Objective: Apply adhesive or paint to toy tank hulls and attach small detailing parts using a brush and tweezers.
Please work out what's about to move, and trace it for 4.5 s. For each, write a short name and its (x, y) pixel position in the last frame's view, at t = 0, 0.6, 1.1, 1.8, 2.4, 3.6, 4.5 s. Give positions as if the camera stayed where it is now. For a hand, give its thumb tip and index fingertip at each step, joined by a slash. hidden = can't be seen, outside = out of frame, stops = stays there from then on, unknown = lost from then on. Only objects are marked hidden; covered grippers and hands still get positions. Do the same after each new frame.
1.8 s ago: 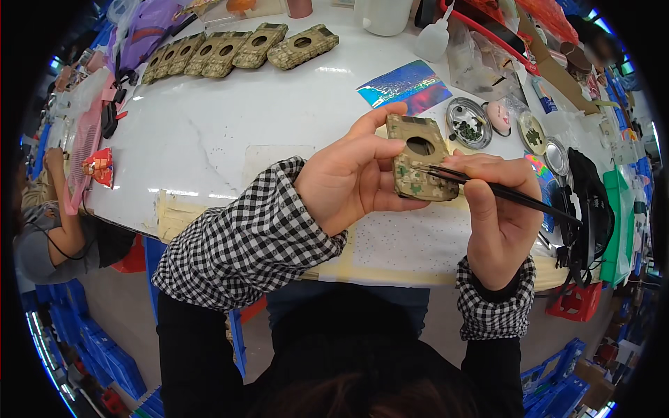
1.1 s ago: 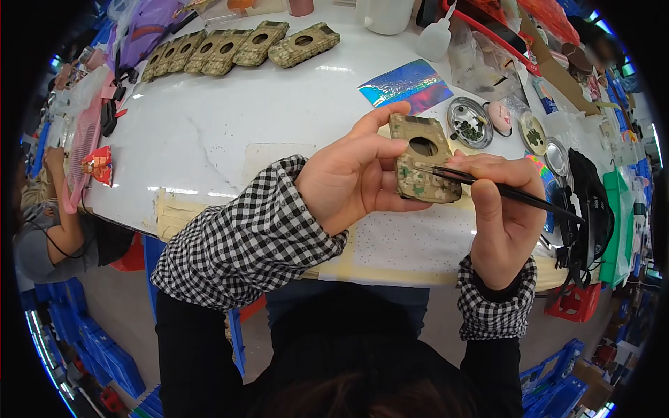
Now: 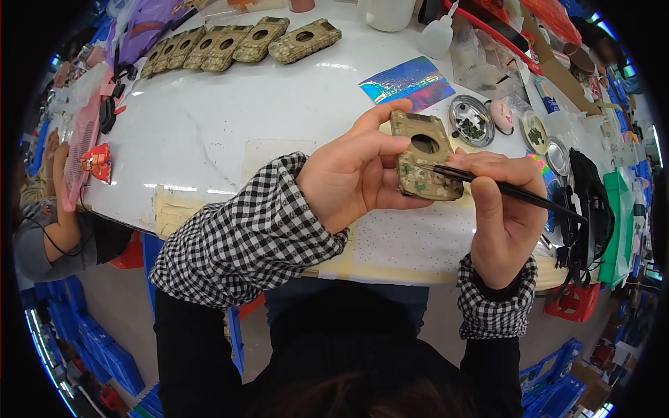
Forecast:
black tweezers: (505, 188) (504, 188) (514, 183) (509, 188) (505, 192) hidden (519, 197)
right hand: (470, 182)/(474, 169) (467, 181)/(471, 169) (494, 175)/(488, 163) unknown

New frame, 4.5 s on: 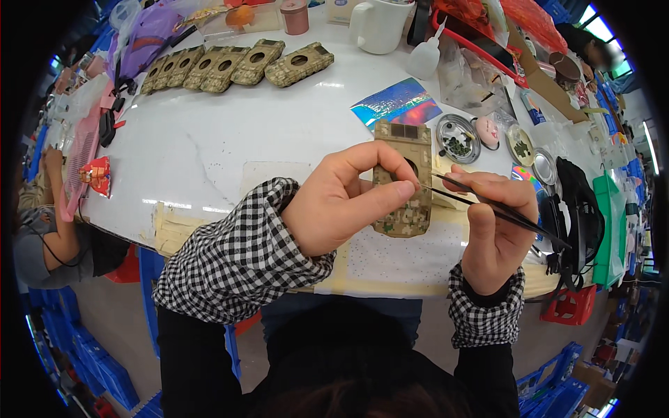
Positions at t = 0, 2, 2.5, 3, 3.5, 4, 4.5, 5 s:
black tweezers: (500, 210) hidden (497, 208) (490, 215) (479, 213) (476, 214) stops
left hand: (402, 189)/(407, 185) (405, 193)/(411, 189) (408, 194)/(413, 190) (388, 188)/(415, 157) (382, 200)/(417, 160) stops

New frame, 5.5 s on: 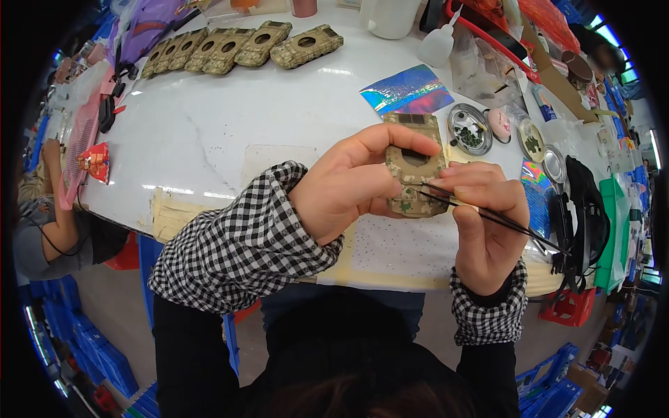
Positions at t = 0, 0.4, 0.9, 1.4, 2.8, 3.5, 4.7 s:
black tweezers: (491, 215) (491, 215) hidden hidden (490, 213) (542, 227) (500, 224)

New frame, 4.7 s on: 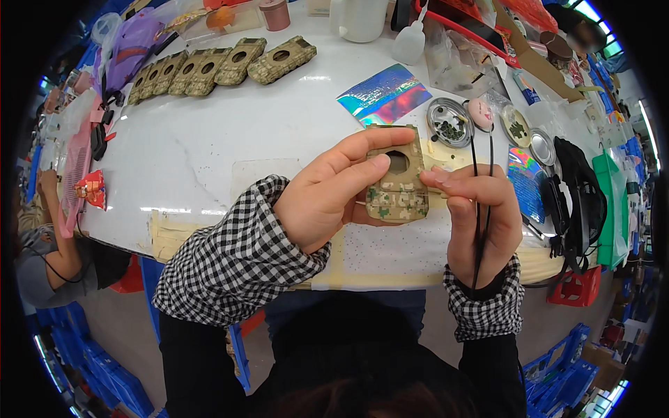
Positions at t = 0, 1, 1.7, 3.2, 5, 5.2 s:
camouflage toy tank hull: (396, 176) (392, 170) (375, 155) stops
black tweezers: (483, 214) (511, 204) (503, 252) (489, 237) stops
left hand: (387, 156)/(410, 138) (377, 156)/(373, 109) (360, 137)/(362, 155) (355, 136)/(356, 160) (366, 139)/(367, 158) (366, 138)/(368, 157)
right hand: (440, 196)/(450, 183) (487, 169)/(493, 166) (479, 244)/(484, 227) (467, 229)/(459, 229) stops

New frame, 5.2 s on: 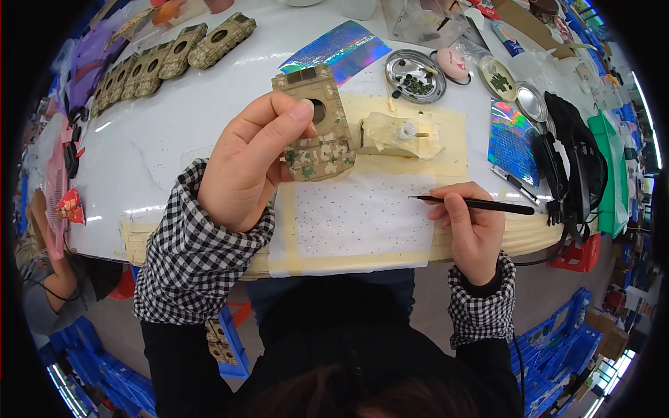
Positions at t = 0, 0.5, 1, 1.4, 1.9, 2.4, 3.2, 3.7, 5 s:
camouflage toy tank hull: (317, 125) (317, 125) (316, 125) (323, 131) (335, 158) stops
black tweezers: (474, 204) (470, 211) (469, 215) (486, 206) (442, 147) (444, 146) (451, 146) (447, 145) (445, 143)
left hand: (299, 104)/(305, 126) (299, 104)/(306, 127) (300, 106)/(308, 126) (306, 122)/(313, 142) (331, 173)/(355, 155) (332, 163)/(346, 161) (340, 176)/(342, 178) stops
right hand: (446, 195)/(436, 196) (438, 202)/(435, 195) (437, 206)/(434, 199) (460, 200)/(442, 188) (430, 152)/(396, 134) (420, 151)/(395, 135) (437, 137)/(400, 143) (433, 136)/(395, 146) (437, 130)/(396, 145)

